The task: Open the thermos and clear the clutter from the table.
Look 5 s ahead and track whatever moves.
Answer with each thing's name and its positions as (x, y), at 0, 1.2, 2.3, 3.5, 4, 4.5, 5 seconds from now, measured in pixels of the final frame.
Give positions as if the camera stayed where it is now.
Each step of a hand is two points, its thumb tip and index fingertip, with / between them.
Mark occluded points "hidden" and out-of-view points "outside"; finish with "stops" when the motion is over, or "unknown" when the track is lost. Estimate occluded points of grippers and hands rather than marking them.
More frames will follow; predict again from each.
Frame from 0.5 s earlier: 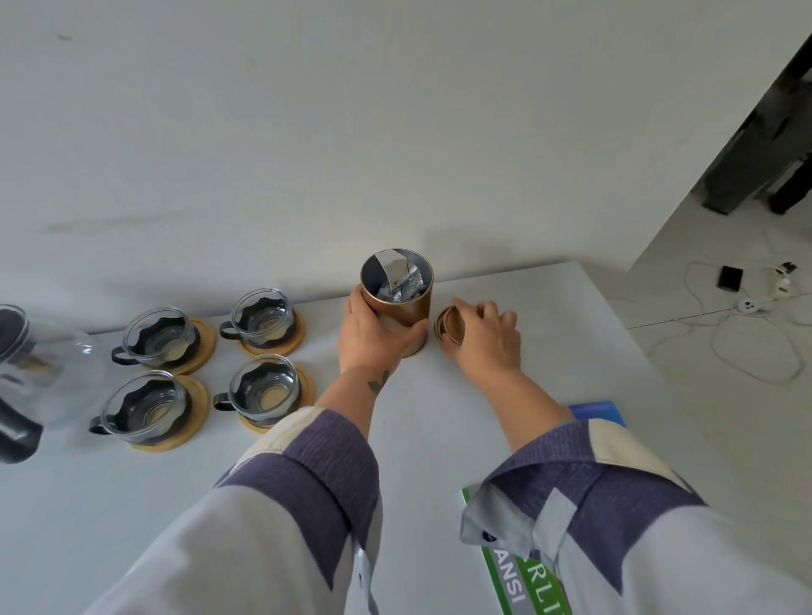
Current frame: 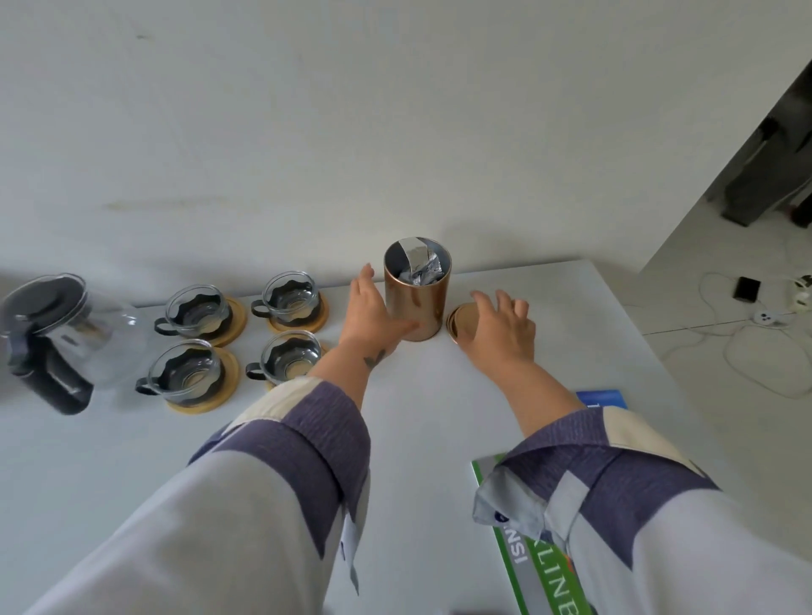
left hand: (419, 319)/(367, 265) outside outside outside outside outside outside
right hand: (461, 328)/(475, 290) outside outside outside outside outside outside

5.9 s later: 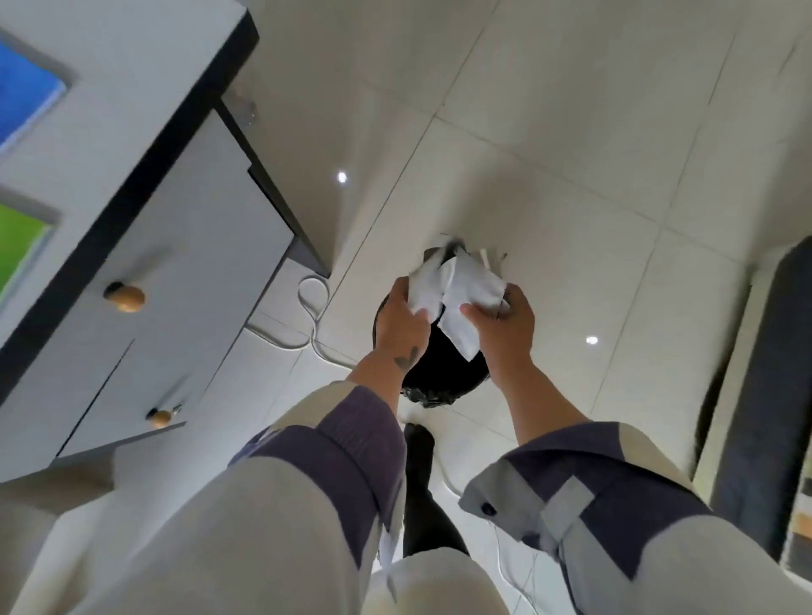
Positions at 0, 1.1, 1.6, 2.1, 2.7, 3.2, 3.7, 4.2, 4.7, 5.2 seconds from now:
green Paperline receipt book: (15, 247) (15, 247) outside (1, 197) outside outside (77, 105) (91, 136) outside outside
blue Paperline receipt book: (23, 91) (23, 91) (23, 91) (23, 91) (23, 91) (23, 91) (16, 155) outside outside outside
left hand: (419, 309)/(411, 282) outside outside outside outside outside outside outside outside outside
right hand: (463, 312)/(484, 298) (12, 313)/(55, 209) outside outside outside outside outside outside outside outside

